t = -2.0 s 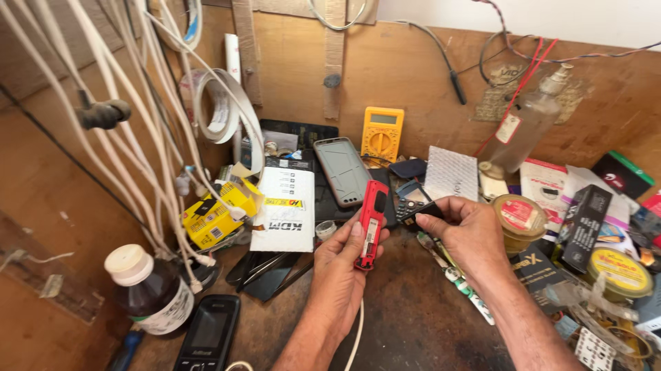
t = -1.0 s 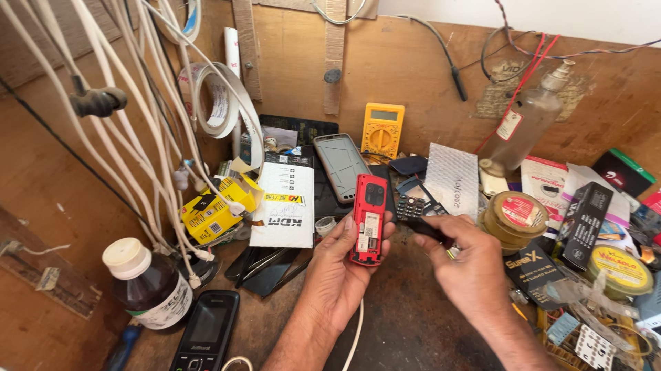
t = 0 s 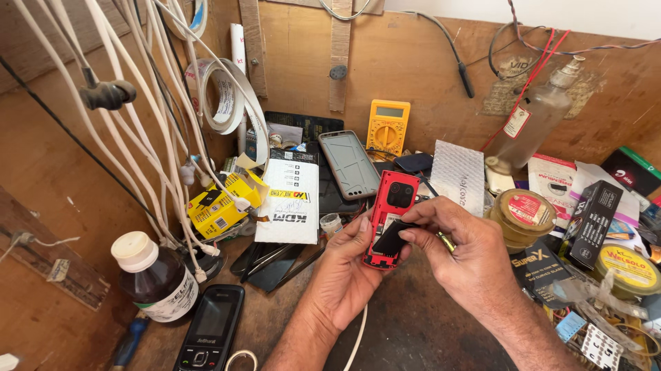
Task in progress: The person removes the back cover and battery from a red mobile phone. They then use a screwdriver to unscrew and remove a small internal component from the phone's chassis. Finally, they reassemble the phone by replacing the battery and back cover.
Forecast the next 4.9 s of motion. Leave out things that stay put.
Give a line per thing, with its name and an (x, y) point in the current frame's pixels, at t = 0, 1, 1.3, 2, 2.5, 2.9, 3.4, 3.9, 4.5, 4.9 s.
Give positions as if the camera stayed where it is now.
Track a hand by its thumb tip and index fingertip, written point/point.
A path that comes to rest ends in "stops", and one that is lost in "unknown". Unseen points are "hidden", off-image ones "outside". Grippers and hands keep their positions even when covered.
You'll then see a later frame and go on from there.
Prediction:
left hand: (366, 218)/(388, 208) (362, 219)/(381, 205) (361, 215)/(385, 201) (378, 219)/(373, 201) (388, 241)/(385, 228) (389, 242)/(385, 229) (391, 245)/(386, 228) (390, 246)/(386, 229) (393, 257)/(358, 183) (391, 257)/(361, 185)
right hand: (412, 233)/(408, 219) (387, 246)/(392, 218) (370, 261)/(388, 218) (403, 252)/(394, 233) (406, 247)/(397, 236) (404, 247)/(396, 237) (404, 246)/(398, 240) stops

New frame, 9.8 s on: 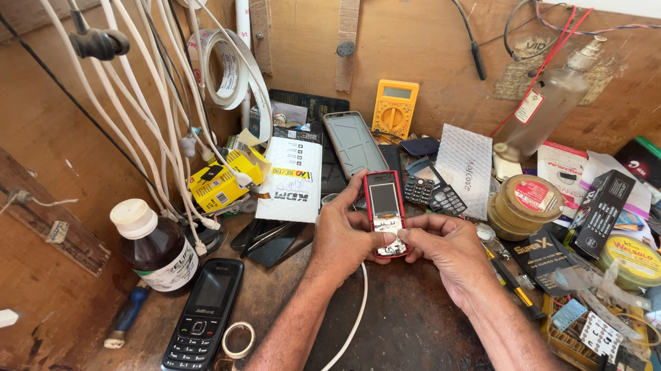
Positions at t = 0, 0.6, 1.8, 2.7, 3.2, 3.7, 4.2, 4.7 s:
red mobile phone: (386, 214) (386, 215) (360, 176) (375, 185) (378, 185) (381, 185) (388, 248) (383, 245)
white charging cable: (359, 315) (359, 315) (362, 318) (384, 313) (387, 319) (389, 323) (360, 343) (360, 343)
left hand: (390, 238)/(362, 170) (390, 239)/(362, 171) (375, 194)/(321, 144) (394, 194)/(339, 160) (394, 202)/(345, 154) (398, 206)/(356, 149) (388, 269)/(378, 206) (380, 246)/(360, 222)
right hand: (403, 235)/(400, 230) (404, 235)/(400, 230) (366, 249)/(377, 253) (410, 227)/(411, 217) (407, 232)/(407, 223) (413, 234)/(412, 230) (455, 223)/(445, 229) (442, 225)/(439, 232)

